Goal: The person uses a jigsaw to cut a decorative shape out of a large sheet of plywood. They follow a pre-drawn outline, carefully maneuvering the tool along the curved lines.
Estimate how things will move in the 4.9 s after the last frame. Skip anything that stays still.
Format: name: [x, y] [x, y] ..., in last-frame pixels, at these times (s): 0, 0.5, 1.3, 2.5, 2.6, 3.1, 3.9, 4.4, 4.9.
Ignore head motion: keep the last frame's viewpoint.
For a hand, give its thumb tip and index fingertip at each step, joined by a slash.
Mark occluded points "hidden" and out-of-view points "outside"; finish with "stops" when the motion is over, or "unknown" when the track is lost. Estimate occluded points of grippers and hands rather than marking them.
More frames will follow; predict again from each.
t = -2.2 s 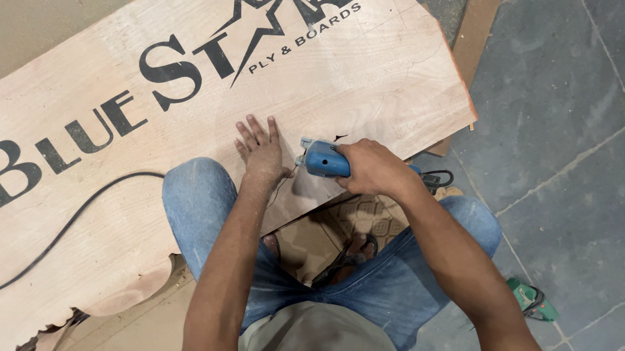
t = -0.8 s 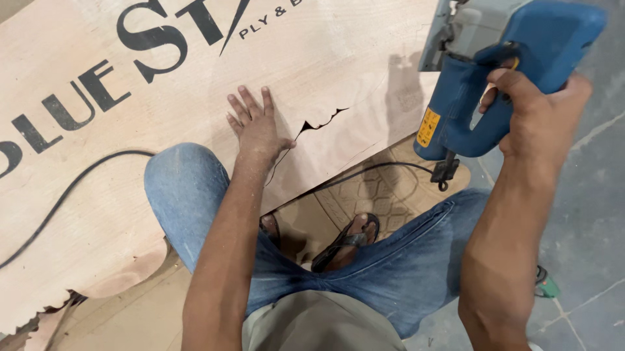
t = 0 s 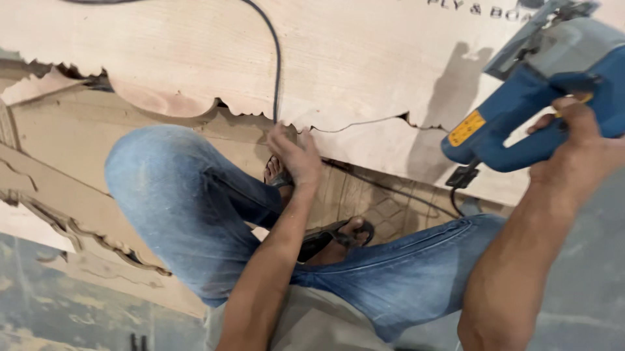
blue electric jigsaw: [542, 93] [498, 64] [469, 51] [447, 61] [451, 61] [463, 61] [473, 75] [508, 96] [539, 126]
black power cord: [278, 63] [244, 52] [281, 62] stops
left hand: [307, 129]/[279, 120] [244, 128]/[257, 137] [237, 102]/[233, 103] [241, 99]/[219, 87] [242, 102]/[220, 89] [275, 111]/[255, 102] [331, 145]/[327, 132] [391, 144]/[394, 121] [397, 89]/[407, 52]
right hand: [561, 109]/[581, 102] [493, 74]/[504, 62] [470, 62]/[482, 48] [443, 70]/[452, 61] [448, 73]/[457, 63] [459, 76]/[468, 67] [474, 83]/[480, 75] [502, 99]/[511, 94] [528, 128]/[536, 125]

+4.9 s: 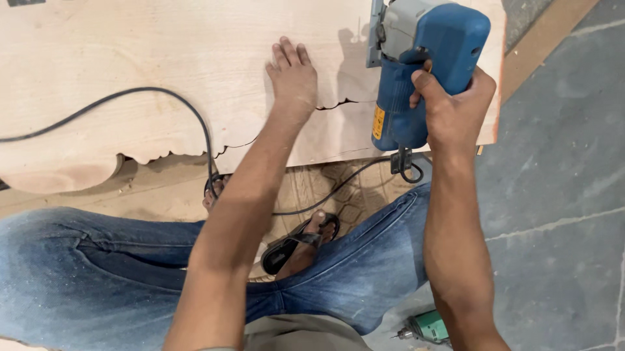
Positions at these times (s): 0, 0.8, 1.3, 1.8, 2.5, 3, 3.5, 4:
blue electric jigsaw: [425, 66] [418, 69] [410, 77] stops
left hand: [302, 75]/[295, 35] [275, 127]/[280, 127] [289, 88]/[287, 68] [290, 85]/[294, 67] [283, 112]/[308, 99] [287, 105]/[293, 92] [286, 103]/[296, 96] [311, 100]/[317, 95]
right hand: [417, 72]/[424, 65] [445, 62]/[442, 66] [330, 150]/[316, 141] [334, 108]/[325, 101] [313, 104]/[322, 96] [310, 102]/[313, 97] [321, 99]/[328, 86] [350, 135]/[340, 116]

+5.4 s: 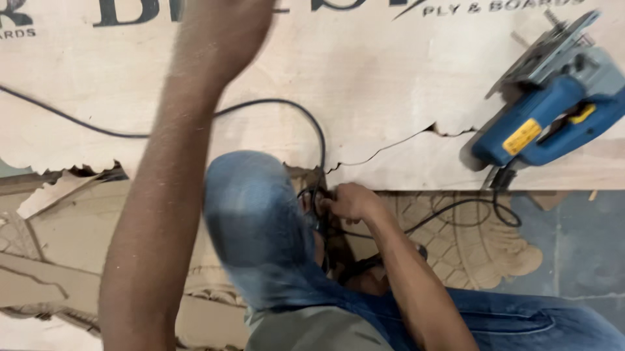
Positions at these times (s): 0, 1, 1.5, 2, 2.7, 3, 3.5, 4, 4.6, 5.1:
blue electric jigsaw: [549, 102] [549, 102] [549, 102] [499, 138] [466, 139] [465, 133] [471, 101] [419, 183] [397, 103] [411, 113]
black power cord: [298, 106] [465, 85] [352, 165] stops
right hand: [324, 200]/[335, 206] [584, 210]/[583, 195] [573, 91]/[581, 94] [563, 120]/[573, 147] [518, 134]/[512, 154] [514, 132]/[507, 144] [494, 85]/[496, 104] [433, 158]/[429, 182] [411, 66]/[408, 83] [431, 82]/[424, 97]

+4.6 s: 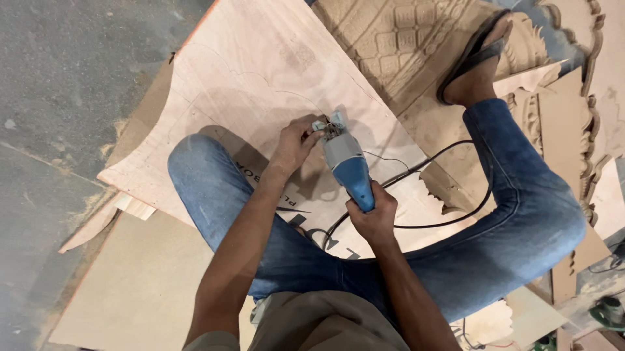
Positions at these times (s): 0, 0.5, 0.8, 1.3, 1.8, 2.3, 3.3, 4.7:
blue electric jigsaw: [346, 161] [344, 149] [346, 149] [346, 147] [346, 147] [344, 147] [343, 144] [346, 138]
left hand: [321, 132]/[313, 126] [316, 121]/[314, 125] [320, 115]/[315, 126] [317, 118]/[314, 121] [316, 118]/[315, 122] [314, 117]/[315, 123] [312, 115]/[314, 122] [311, 112]/[313, 119]
right hand: [353, 199]/[361, 192] [347, 181]/[355, 175] [346, 177]/[357, 175] [350, 178]/[361, 174] [348, 177]/[359, 175] [346, 176]/[357, 175] [345, 173]/[355, 169] [349, 168]/[360, 164]

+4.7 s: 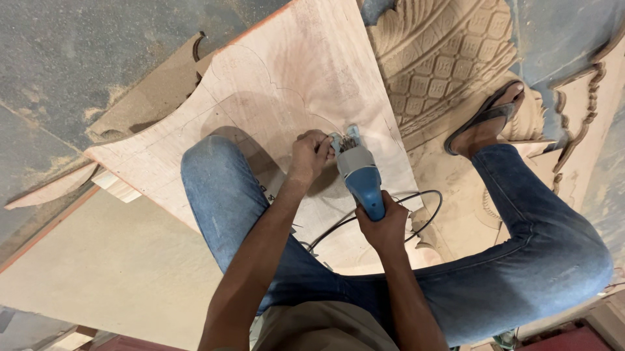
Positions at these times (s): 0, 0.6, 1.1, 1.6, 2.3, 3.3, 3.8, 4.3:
blue electric jigsaw: [359, 172] [361, 169] [362, 168] [363, 165] [362, 162] [363, 157] [361, 153] [361, 152]
left hand: [332, 136]/[332, 142] [333, 134]/[333, 141] [333, 132]/[332, 141] [332, 132]/[333, 140] [331, 130]/[331, 140] [329, 127]/[330, 137] stops
right hand: [358, 205]/[369, 203] [362, 203]/[372, 200] [363, 201]/[374, 199] [366, 199]/[374, 195] [366, 196]/[375, 193] [370, 191]/[379, 183] [369, 188]/[376, 179] [369, 186]/[377, 178]

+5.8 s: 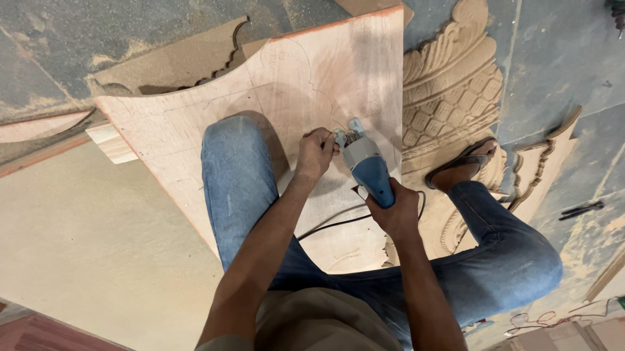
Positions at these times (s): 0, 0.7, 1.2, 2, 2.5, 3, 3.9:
blue electric jigsaw: [365, 163] [366, 158] [365, 155] [366, 151] [365, 149] [366, 145] [364, 140]
left hand: [337, 132]/[337, 142] [334, 129]/[336, 139] [332, 127]/[335, 136] [332, 126]/[334, 135] [331, 123]/[333, 132] [330, 122]/[333, 131] [328, 119]/[332, 126]
right hand: [369, 194]/[378, 188] [371, 191]/[379, 185] [371, 188]/[380, 181] [374, 185]/[382, 172] [374, 182]/[383, 172] [376, 178]/[384, 164] [378, 170]/[386, 160]

